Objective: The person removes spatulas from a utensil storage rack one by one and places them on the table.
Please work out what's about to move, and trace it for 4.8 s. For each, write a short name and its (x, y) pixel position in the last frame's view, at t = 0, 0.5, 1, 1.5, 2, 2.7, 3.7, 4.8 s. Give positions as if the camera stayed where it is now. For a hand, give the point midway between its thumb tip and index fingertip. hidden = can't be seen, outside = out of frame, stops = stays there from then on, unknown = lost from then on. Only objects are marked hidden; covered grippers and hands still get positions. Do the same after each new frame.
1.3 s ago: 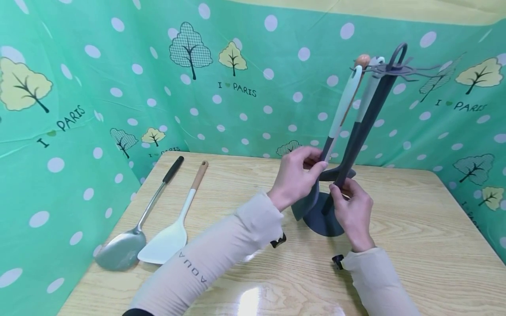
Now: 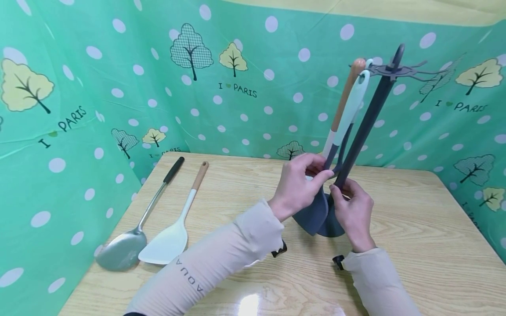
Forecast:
dark spatula with mint handle: (332, 156) (336, 159) (336, 158) (336, 157) (334, 158) (316, 165) (289, 186) (250, 187)
left hand: (330, 169) (333, 173) (334, 173) (334, 172) (333, 172) (317, 177) (288, 199) (250, 200)

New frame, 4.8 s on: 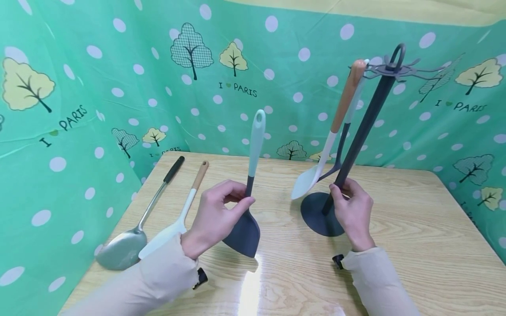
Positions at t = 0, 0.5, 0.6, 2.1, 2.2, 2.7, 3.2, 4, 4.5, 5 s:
dark spatula with mint handle: (250, 186) (241, 187) (238, 188) (218, 199) (218, 200) (217, 205) (217, 207) stops
left hand: (250, 199) (240, 200) (236, 200) (217, 205) (217, 206) (216, 208) (217, 199) (216, 207) stops

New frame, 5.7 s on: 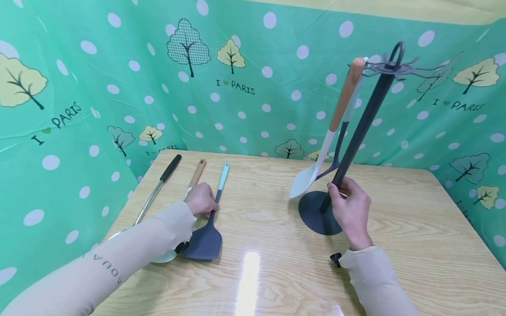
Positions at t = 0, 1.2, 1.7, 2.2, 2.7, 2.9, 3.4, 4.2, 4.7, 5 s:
left hand: (213, 208) (211, 210) (210, 207) (229, 191) (249, 185) (259, 183) (278, 180) (308, 166) (317, 154) (320, 150)

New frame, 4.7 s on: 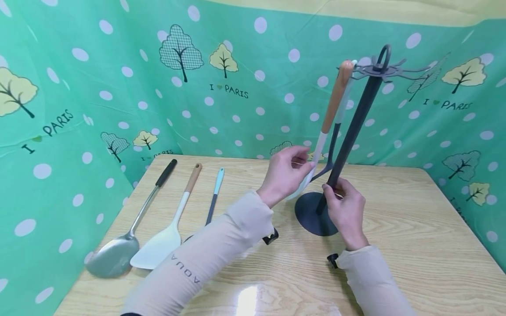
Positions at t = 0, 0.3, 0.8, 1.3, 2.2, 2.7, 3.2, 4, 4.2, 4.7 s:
white spatula with wooden handle: (323, 134) (323, 134) (323, 135) (321, 137) (322, 142) (321, 141) (314, 143) (302, 156) (299, 162) (292, 171)
left hand: (311, 156) (314, 152) (318, 154) (317, 157) (317, 159) (318, 159) (313, 161) (301, 172) (298, 176) (291, 183)

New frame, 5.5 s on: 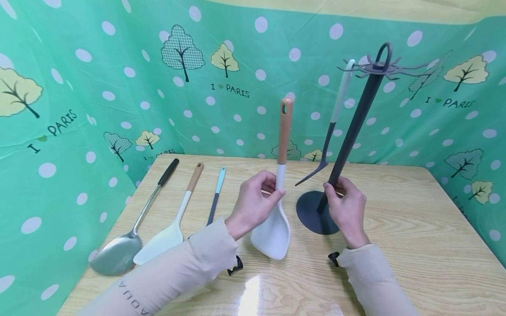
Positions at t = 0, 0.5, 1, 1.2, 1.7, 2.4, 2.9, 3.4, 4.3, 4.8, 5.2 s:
white spatula with wooden handle: (281, 178) (273, 183) (263, 187) (260, 189) (253, 190) (249, 192) (248, 196) (248, 201) (249, 202) stops
left hand: (280, 188) (272, 192) (263, 194) (259, 195) (252, 195) (247, 195) (246, 197) (246, 201) stops

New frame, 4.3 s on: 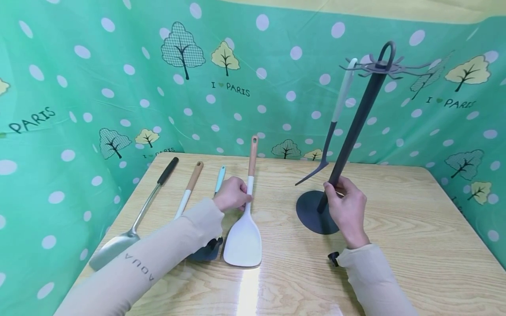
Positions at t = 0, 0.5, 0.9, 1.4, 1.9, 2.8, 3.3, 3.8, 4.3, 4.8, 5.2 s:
left hand: (246, 200) (247, 201) (247, 203) (247, 203) (246, 204) (245, 205) (245, 206) (245, 203) (256, 198) (280, 188) (304, 176)

